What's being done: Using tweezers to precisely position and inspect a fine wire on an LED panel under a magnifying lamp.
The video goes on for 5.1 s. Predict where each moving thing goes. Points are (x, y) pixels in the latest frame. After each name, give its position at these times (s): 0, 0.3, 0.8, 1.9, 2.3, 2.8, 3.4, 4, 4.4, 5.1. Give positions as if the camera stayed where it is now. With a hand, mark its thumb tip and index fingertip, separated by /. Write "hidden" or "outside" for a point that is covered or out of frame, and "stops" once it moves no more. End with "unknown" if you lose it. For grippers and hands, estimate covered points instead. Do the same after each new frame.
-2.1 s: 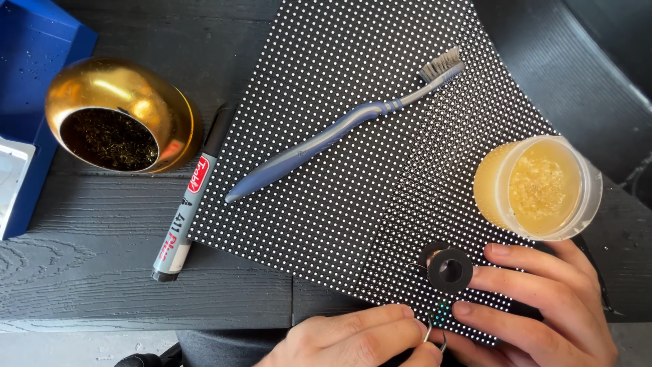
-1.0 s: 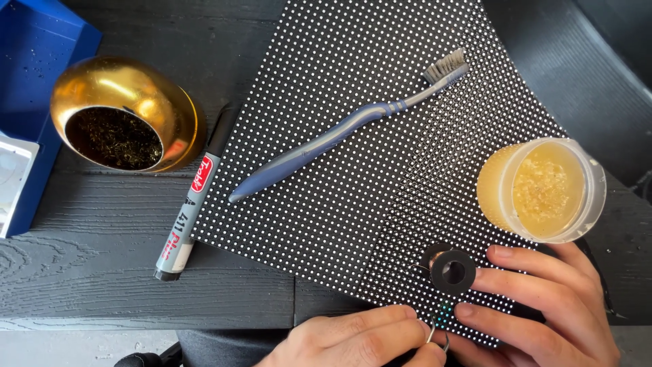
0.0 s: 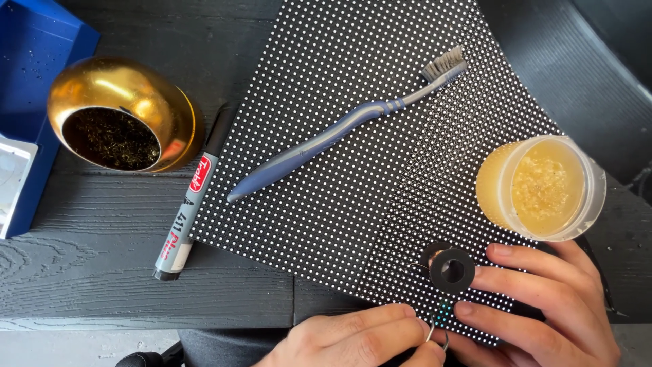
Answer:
metal tweezers: (437, 335) (438, 337) (442, 337) (445, 337) (453, 338) (464, 337) (463, 337) (468, 337) (474, 339) (475, 341)
left hand: (411, 352)/(436, 341) (410, 355)/(438, 346) (427, 352)/(444, 344) (427, 353)/(442, 349) (442, 346)/(452, 347) (451, 353)/(466, 348) (454, 356)/(468, 351) (463, 353)/(471, 349) (467, 355)/(477, 351) (469, 347)/(478, 353)
right hand: (435, 325)/(458, 310) (432, 325)/(459, 308) (439, 328)/(466, 308) (442, 326)/(466, 308) (447, 327)/(473, 311) (455, 323)/(480, 310) (454, 321)/(482, 309) (455, 319)/(481, 308) (461, 320)/(484, 305) (465, 322)/(488, 306)

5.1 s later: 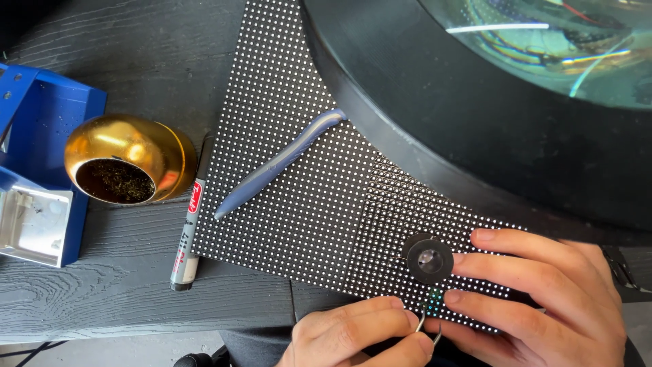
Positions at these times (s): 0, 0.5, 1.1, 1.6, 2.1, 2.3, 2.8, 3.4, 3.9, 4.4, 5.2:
metal tweezers: (429, 328) (433, 328) (442, 322) (461, 325) (461, 323) (462, 323) (463, 322) (460, 321) (458, 321) (458, 321) (471, 324)
left hand: (425, 335)/(428, 340) (430, 340)/(433, 339) (436, 337)/(443, 331) (437, 356)/(433, 362) (441, 354)/(433, 364) (446, 349)/outside (445, 347)/(434, 366) (443, 342)/(439, 364) (446, 337)/outside (447, 338)/(437, 364) (454, 350)/(438, 361)
right hand: (430, 310)/(449, 293) (433, 308)/(450, 293) (441, 306)/(461, 289) (451, 311)/(473, 293) (450, 306)/(470, 292) (452, 305)/(468, 290) (451, 310)/(472, 290) stops

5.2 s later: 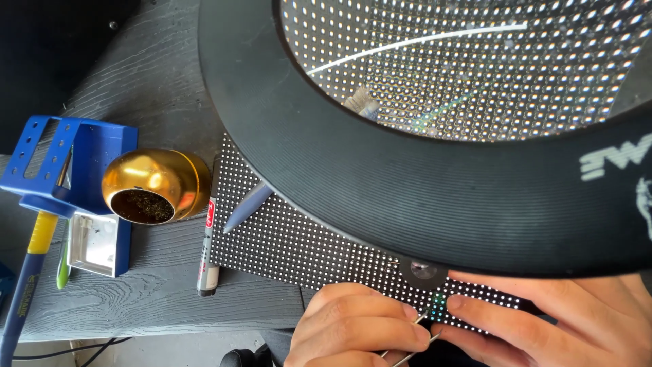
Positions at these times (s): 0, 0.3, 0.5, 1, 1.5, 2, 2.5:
left hand: (401, 358)/outside (395, 356)/outside (397, 360)/outside (421, 337)/(432, 350) (420, 338)/(430, 350) (417, 342)/(427, 351) (418, 345)/(428, 355)
right hand: (431, 319)/(453, 294) (431, 320)/(451, 296) (434, 320)/(453, 294) (438, 319)/(451, 296) (440, 318)/(456, 300) (451, 317)/(454, 299) (447, 325)/(458, 300)

